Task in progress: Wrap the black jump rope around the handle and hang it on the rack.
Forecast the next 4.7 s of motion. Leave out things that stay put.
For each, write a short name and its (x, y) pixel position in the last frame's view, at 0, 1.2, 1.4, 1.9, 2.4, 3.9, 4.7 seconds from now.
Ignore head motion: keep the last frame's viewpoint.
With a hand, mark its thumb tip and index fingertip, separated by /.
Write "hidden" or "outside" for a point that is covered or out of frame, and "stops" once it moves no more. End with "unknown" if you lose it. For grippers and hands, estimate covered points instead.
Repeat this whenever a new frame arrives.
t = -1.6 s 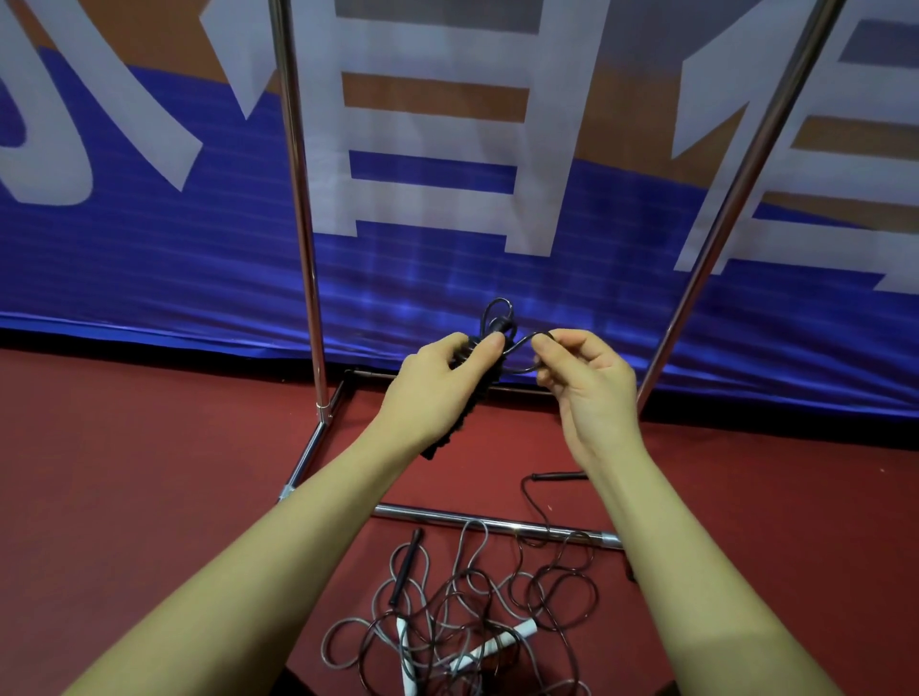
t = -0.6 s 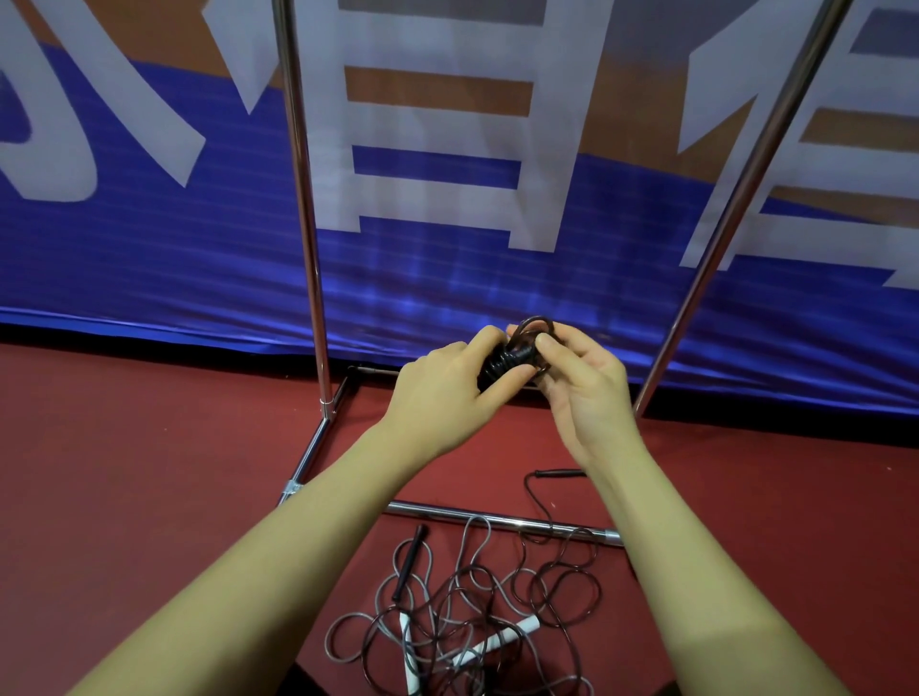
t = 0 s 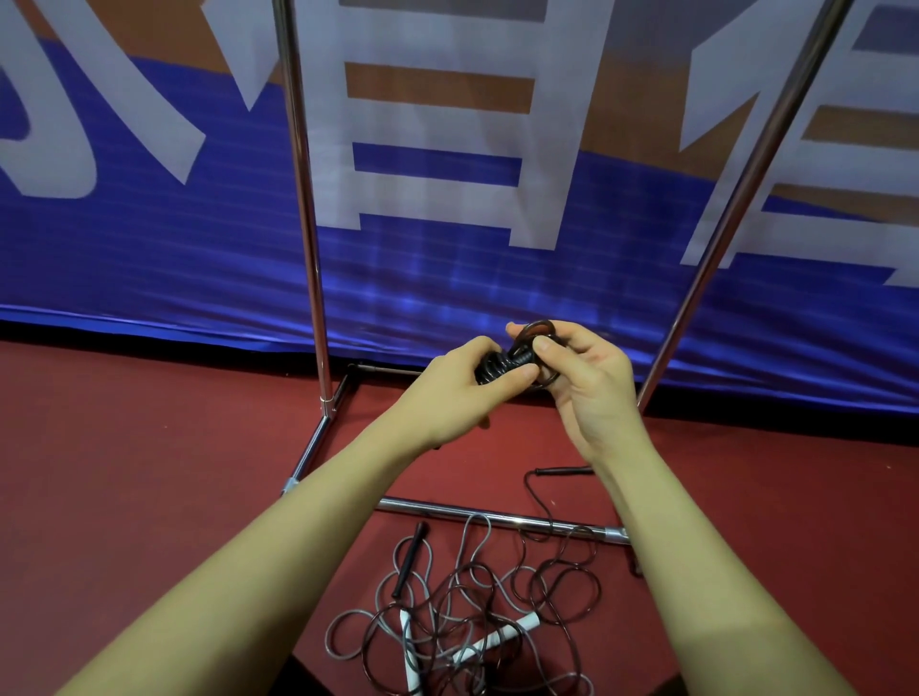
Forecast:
black jump rope: (500, 364) (499, 391) (496, 397) (506, 400) (510, 401) (501, 363) (491, 382)
left hand: (535, 365)/(511, 372) (520, 351)/(509, 384) (520, 355)/(510, 385) (534, 356)/(518, 391) (541, 355)/(525, 389) (535, 347)/(500, 382) (532, 397)/(466, 372)
right hand: (534, 342)/(527, 331) (551, 340)/(521, 329) (547, 345)/(524, 335) (557, 335)/(541, 312) (565, 333)/(544, 341) (551, 329)/(528, 327) (514, 362)/(517, 367)

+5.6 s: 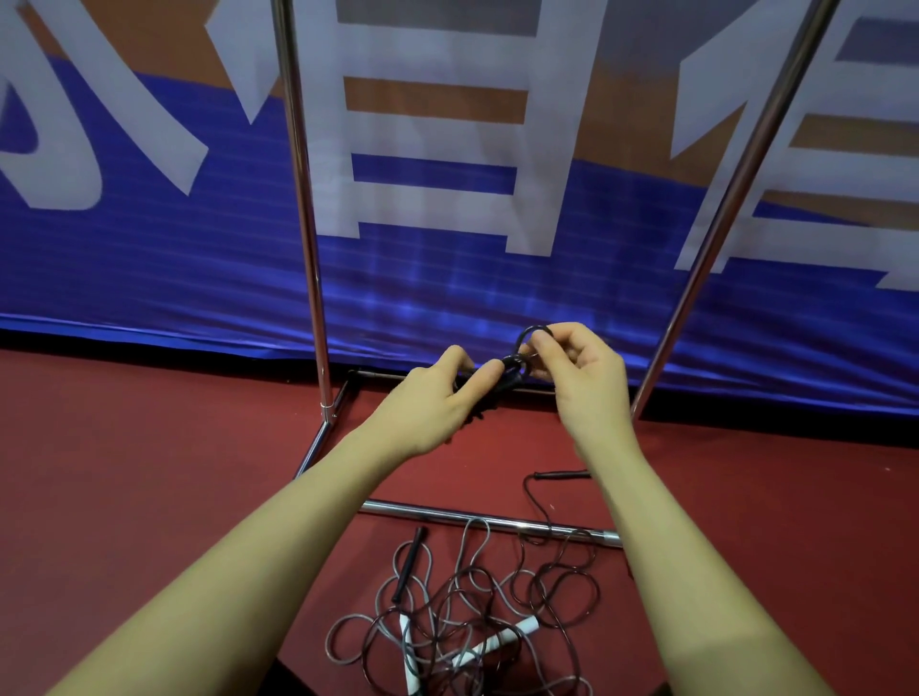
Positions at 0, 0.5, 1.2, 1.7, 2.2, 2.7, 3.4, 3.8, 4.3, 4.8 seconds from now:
black jump rope: (488, 387) (467, 392) (478, 380) (558, 166) outside outside outside outside outside hidden
left hand: (502, 363)/(474, 386) (496, 369)/(490, 390) (493, 341)/(484, 350) (629, 161)/(567, 86) outside outside outside outside (491, 276)/(490, 247) (438, 481)/(442, 468)
right hand: (535, 335)/(528, 345) (558, 313)/(548, 326) (593, 274)/(577, 275) outside outside outside outside outside (583, 284)/(569, 272) (495, 494)/(486, 489)

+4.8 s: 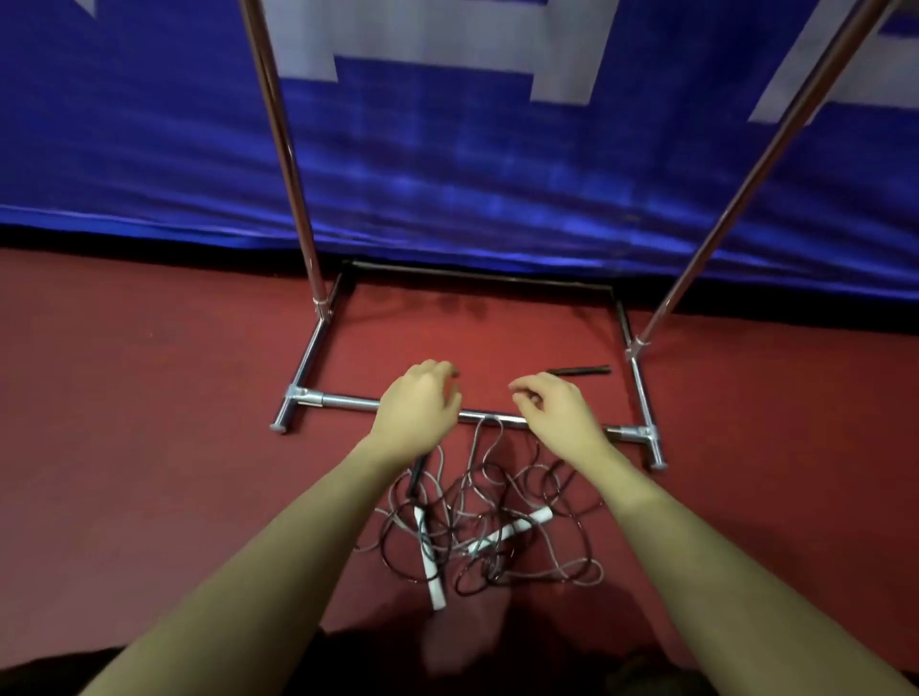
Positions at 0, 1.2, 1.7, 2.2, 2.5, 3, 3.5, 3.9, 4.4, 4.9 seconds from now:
black jump rope: (491, 505) (497, 462) (537, 404) (592, 366) (586, 364) (528, 351) (569, 348) (564, 352) (523, 352) (528, 348)
left hand: (453, 385)/(456, 370) (478, 388)/(482, 391) (471, 215)/(485, 219) (561, 249)/(590, 281) (588, 296)/(601, 301) (505, 166)/(515, 174) (514, 203)/(555, 241) (601, 317)/(621, 306) (533, 206)/(547, 197) (482, 177)/(481, 171)
right hand: (517, 397)/(506, 391) (505, 415)/(509, 423) (518, 355)/(508, 356) (612, 216)/(611, 221) (649, 174)/(643, 180) (523, 278)/(490, 298) (609, 211)/(597, 208) (684, 182)/(677, 170) (595, 233)/(561, 244) (505, 319)/(497, 320)

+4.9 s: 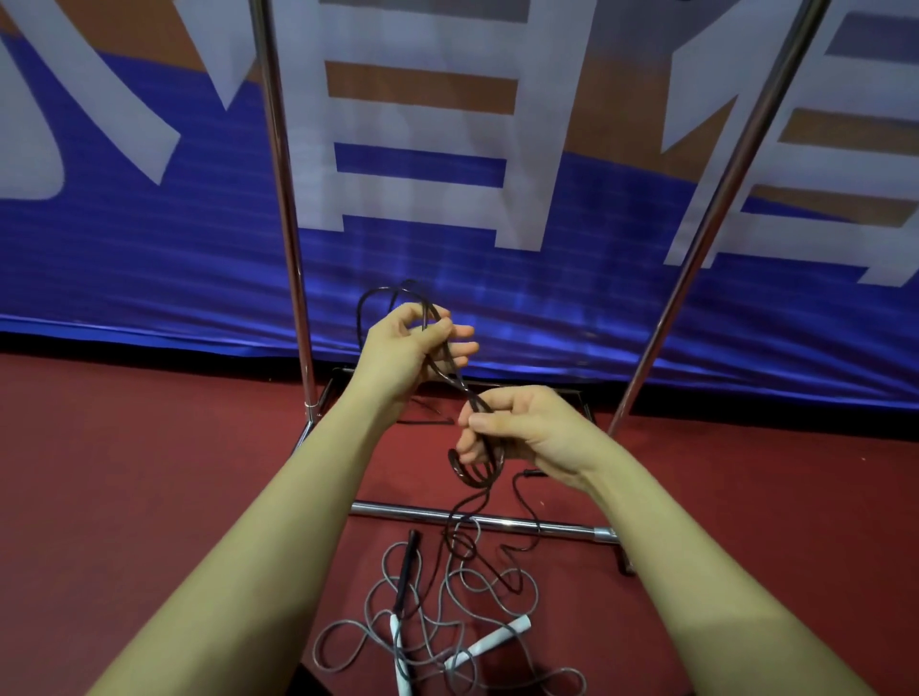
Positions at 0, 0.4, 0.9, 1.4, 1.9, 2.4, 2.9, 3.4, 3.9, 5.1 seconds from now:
black jump rope: (477, 445) (504, 442) (524, 445) (501, 444) (480, 450) (499, 438) (515, 447) (466, 458) (485, 457) (464, 464)
left hand: (449, 319)/(448, 316) (484, 339)/(504, 370) (541, 411)/(545, 396) (488, 340)/(493, 346) (435, 311)/(435, 318) (492, 367)/(517, 382) (531, 391)/(542, 396) (450, 314)/(459, 320) (461, 322)/(484, 346) (470, 314)/(475, 316)
right hand: (466, 423)/(459, 424) (551, 334)/(536, 330) (590, 318)/(575, 307) (561, 328)/(522, 339) (465, 411)/(453, 425) (558, 319)/(552, 314) (585, 317)/(576, 310) (477, 382)/(448, 397) (514, 345)/(503, 347) (489, 379)/(465, 386)

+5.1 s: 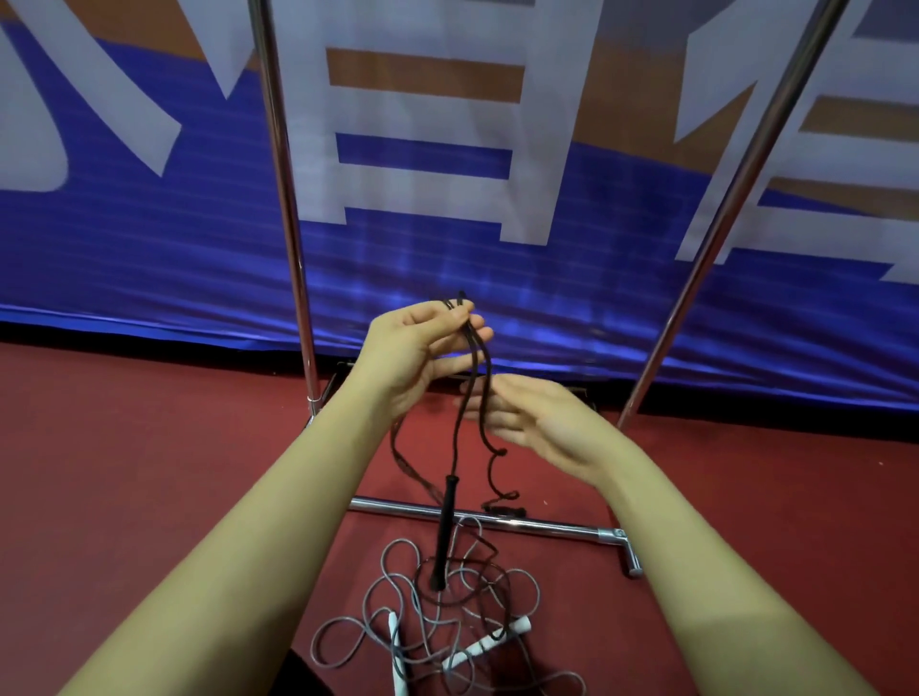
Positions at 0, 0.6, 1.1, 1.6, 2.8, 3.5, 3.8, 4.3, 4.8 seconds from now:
black jump rope: (459, 466) (478, 465) (508, 458) (501, 461) (479, 437) (466, 457) (474, 454) (487, 433) (468, 444)
left hand: (468, 311)/(473, 314) (437, 297)/(459, 313) (513, 362)/(527, 385) (507, 359)/(522, 373) (474, 336)/(480, 326) (492, 387)/(513, 395) (500, 389)/(514, 394) (454, 322)/(472, 318) (475, 367)/(495, 382)
right hand: (487, 379)/(463, 385) (489, 371)/(484, 375) (582, 314)/(574, 317) (610, 301)/(593, 303) (529, 347)/(509, 362) (570, 325)/(559, 325) (575, 322)/(573, 323) (473, 392)/(461, 398) (537, 344)/(543, 340)

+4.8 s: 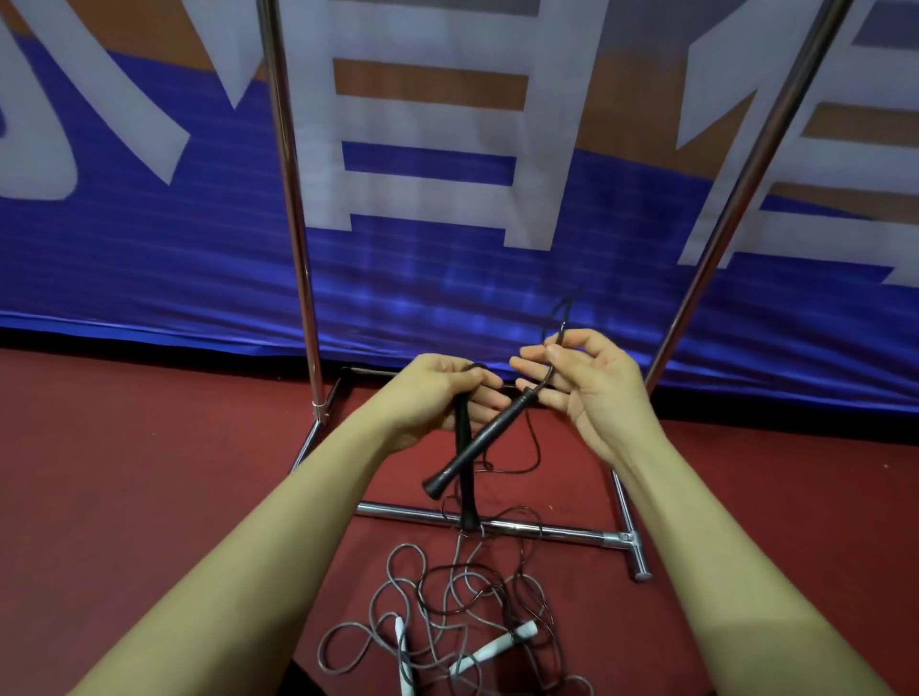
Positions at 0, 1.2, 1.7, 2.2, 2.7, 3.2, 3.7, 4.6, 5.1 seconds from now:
black jump rope: (477, 448) (511, 411) (506, 402) (515, 405) (516, 406) (498, 404) (482, 405) (460, 373) (455, 378)
left hand: (483, 372)/(502, 386) (494, 338)/(488, 379) (483, 324)/(478, 394) (494, 336)/(474, 389) (512, 341)/(470, 384) (483, 323)/(479, 362) (478, 286)/(469, 346) (426, 277)/(429, 316) (381, 269)/(415, 330)
right hand: (544, 349)/(550, 345) (509, 365)/(513, 386) (515, 358)/(518, 367) (519, 363)/(512, 380) (528, 350)/(520, 361) (524, 364)/(516, 375) (509, 359)/(499, 377) (490, 377)/(507, 412) (483, 378)/(488, 405)

